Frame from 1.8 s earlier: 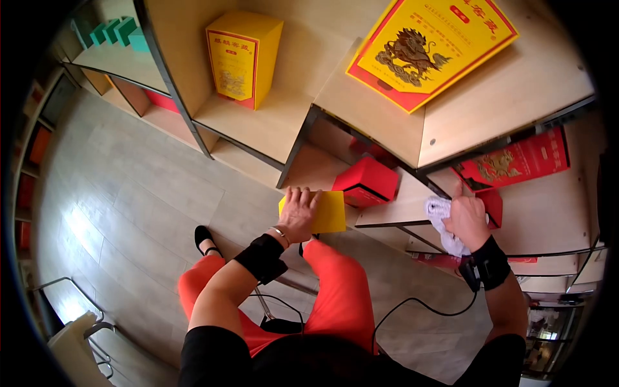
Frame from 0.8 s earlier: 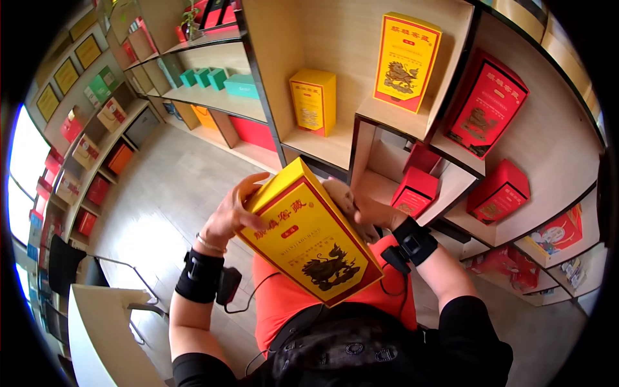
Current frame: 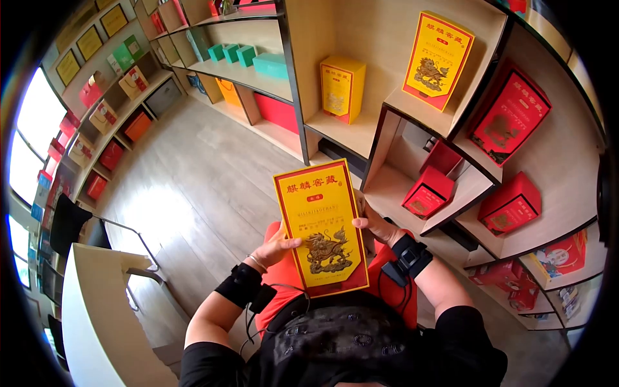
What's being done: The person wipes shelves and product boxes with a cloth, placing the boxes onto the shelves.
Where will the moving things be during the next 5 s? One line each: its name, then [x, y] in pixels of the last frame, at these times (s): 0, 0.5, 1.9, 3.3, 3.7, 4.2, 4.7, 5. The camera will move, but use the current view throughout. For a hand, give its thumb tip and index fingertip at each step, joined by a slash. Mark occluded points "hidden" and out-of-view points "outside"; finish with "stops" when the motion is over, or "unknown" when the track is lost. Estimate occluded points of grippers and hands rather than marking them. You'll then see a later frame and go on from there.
yellow product box with red trim: [321, 229] [290, 177] [296, 192] [337, 190] [286, 156] [294, 171] [278, 170] [297, 179]
white cleaning cloth: [362, 218] [366, 171] [318, 168] hidden [377, 182] [341, 133] [338, 175] [356, 157]
left hand: [298, 240]/[301, 211] [248, 187]/[275, 175] [304, 202]/[268, 164] [278, 222]/[303, 181] [238, 164]/[264, 147] [262, 175]/[284, 161] [248, 180]/[268, 162] [252, 192]/[277, 178]
right hand: [354, 221]/[347, 192] [360, 200]/[361, 172] [328, 198]/[300, 188] [383, 203]/[367, 182] [379, 191]/[370, 169] [340, 165]/[340, 130] [332, 206]/[325, 180] [356, 166]/[350, 146]

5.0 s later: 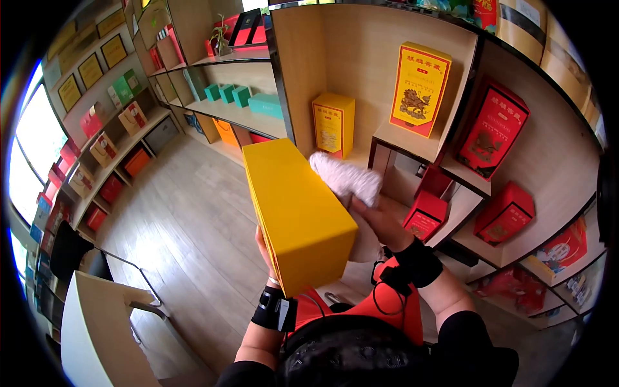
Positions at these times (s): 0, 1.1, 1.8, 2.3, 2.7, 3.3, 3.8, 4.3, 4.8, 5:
yellow product box with red trim: [298, 215] [294, 202] [284, 210] [295, 199] [291, 213] [287, 221] [289, 223] [296, 218] [301, 219] [301, 215]
white cleaning cloth: [350, 192] [346, 206] [393, 201] [372, 214] [372, 223] [371, 234] [387, 231] [384, 221] [365, 233] [369, 241]
left hand: [257, 229]/[280, 215] [265, 219]/[284, 202] [259, 213]/[270, 207] [274, 201]/[284, 198] [267, 213]/[276, 211] [271, 228]/[278, 227] [270, 231]/[277, 232] [271, 216]/[278, 215] [273, 217]/[279, 216] [273, 210]/[278, 207]
right hand: [351, 199]/[345, 182] [346, 231]/[345, 203] [400, 195]/[401, 197] [379, 208]/[379, 205] [396, 210]/[395, 211] [375, 234]/[372, 231] [387, 224]/[386, 221] [387, 214]/[386, 214] [370, 232]/[366, 230] [376, 237]/[372, 235]

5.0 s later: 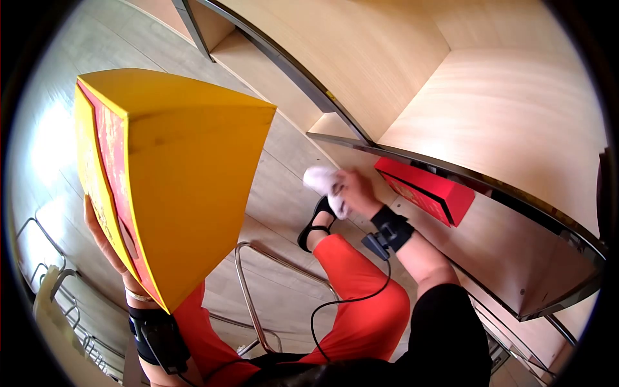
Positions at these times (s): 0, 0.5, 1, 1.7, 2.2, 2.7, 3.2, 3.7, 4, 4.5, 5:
yellow product box with red trim: [169, 179] [170, 178] [138, 173] [113, 158] [102, 159] [111, 156] [251, 265] [310, 301] [320, 322] [362, 269] [391, 173]
white cleaning cloth: [326, 187] [335, 159] [331, 204] [358, 87] [233, 11] [320, 229] [414, 380] [418, 371] outside [418, 334] [427, 222]
left hand: [90, 210]/[103, 180] [98, 205]/[116, 176] [71, 211]/[92, 167] [66, 221]/[81, 178] [64, 225]/[76, 181] [72, 214]/[86, 171] [212, 347]/[123, 212] [284, 339]/[289, 305] [289, 358]/[312, 331] [302, 306]/[314, 245] [287, 275]/[285, 232]
right hand: [340, 186]/[334, 177] [342, 159]/[346, 146] [347, 206]/[344, 192] [375, 161]/[356, 109] [244, 47]/[207, 32] [343, 227]/[339, 209] [444, 380]/[525, 301] [384, 364]/[453, 282] [384, 376]/[470, 319] [397, 314]/[454, 247] [421, 191]/[455, 149]

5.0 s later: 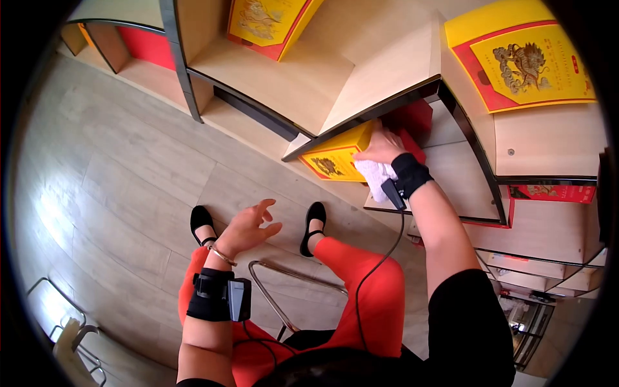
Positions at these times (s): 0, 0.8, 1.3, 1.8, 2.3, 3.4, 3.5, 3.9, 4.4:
yellow product box with red trim: [339, 157] [338, 146] [337, 144] [337, 144] [356, 138] stops
red product box with gold emblem: [410, 148] [410, 148] [410, 148] [410, 148] [390, 158] [399, 152] [399, 152] [398, 150] [393, 170]
white cleaning cloth: [375, 177] [365, 135] [361, 137] [368, 150] [414, 200] [400, 168] [418, 180] [403, 185] [402, 212]
left hand: [279, 227]/[273, 202] [282, 220]/[277, 199] [284, 219]/[280, 200] [287, 217]/[283, 199] [288, 216]/[283, 198] [284, 213]/[280, 194] stops
right hand: [358, 155]/[373, 121] [358, 130]/[363, 115] [353, 128]/[359, 100] [357, 142]/[360, 115] [404, 183]/[421, 148] [389, 153]/[400, 125] [407, 168]/[418, 137] [394, 172]/[411, 137] [394, 197]/[408, 165]

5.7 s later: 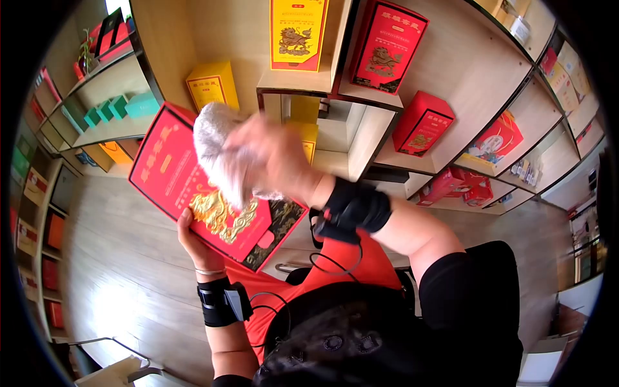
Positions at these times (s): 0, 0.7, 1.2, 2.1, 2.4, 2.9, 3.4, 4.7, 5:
red product box with gold emblem: [213, 189] [214, 197] [214, 212] [233, 214] [232, 206] [196, 207] [184, 191] [218, 211] [206, 228]
white cleaning cloth: [227, 153] [264, 218] [269, 200] [273, 145] [266, 160] [255, 187] [261, 215] [266, 129] [254, 134]
left hand: [185, 212]/[193, 192] [210, 231]/[191, 207] [201, 239]/[185, 213] [186, 246]/[203, 217] [179, 240]/[201, 208] [166, 228]/[186, 200] [174, 215]/[162, 207] [249, 249]/[188, 204] [243, 228]/[185, 184]
right hand: [228, 175]/[231, 145] [263, 259]/[244, 257] [271, 242]/[253, 222] [268, 153]/[260, 116] [246, 171]/[232, 166] [278, 223]/[242, 197] [270, 243]/[239, 246] [258, 120]/[239, 98] [245, 183]/[217, 165]

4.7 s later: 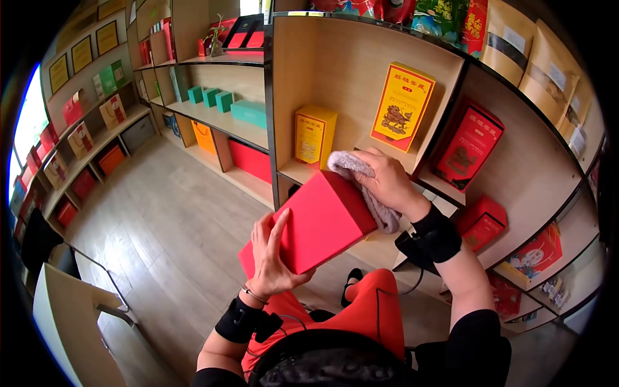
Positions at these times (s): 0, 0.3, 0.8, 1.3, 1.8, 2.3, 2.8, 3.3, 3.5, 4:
red product box with gold emblem: [309, 225] [293, 233] [284, 239] [298, 231] [309, 241] [316, 207] [289, 193] [281, 203] [281, 206] [289, 229]
white cleaning cloth: [363, 186] [353, 185] [337, 184] [373, 192] [382, 189] [377, 226] [358, 212] [322, 240] [337, 210] [331, 205]
left hand: [311, 264]/[288, 210] [314, 248]/[291, 196] [306, 242]/[291, 194] [303, 253]/[297, 203] [308, 267]/[305, 205] [287, 209]/[295, 197] [253, 196]/[269, 184] [242, 209]/[259, 195] [241, 213]/[258, 198] [264, 239]/[284, 230]
right hand: [360, 177]/[352, 155] [342, 214]/[331, 194] [326, 209]/[315, 195] [368, 179]/[367, 162] [389, 195]/[385, 180] [368, 204]/[355, 194] [357, 208]/[358, 193] [323, 255]/[320, 232] [335, 216]/[342, 192] [323, 194]/[322, 177]

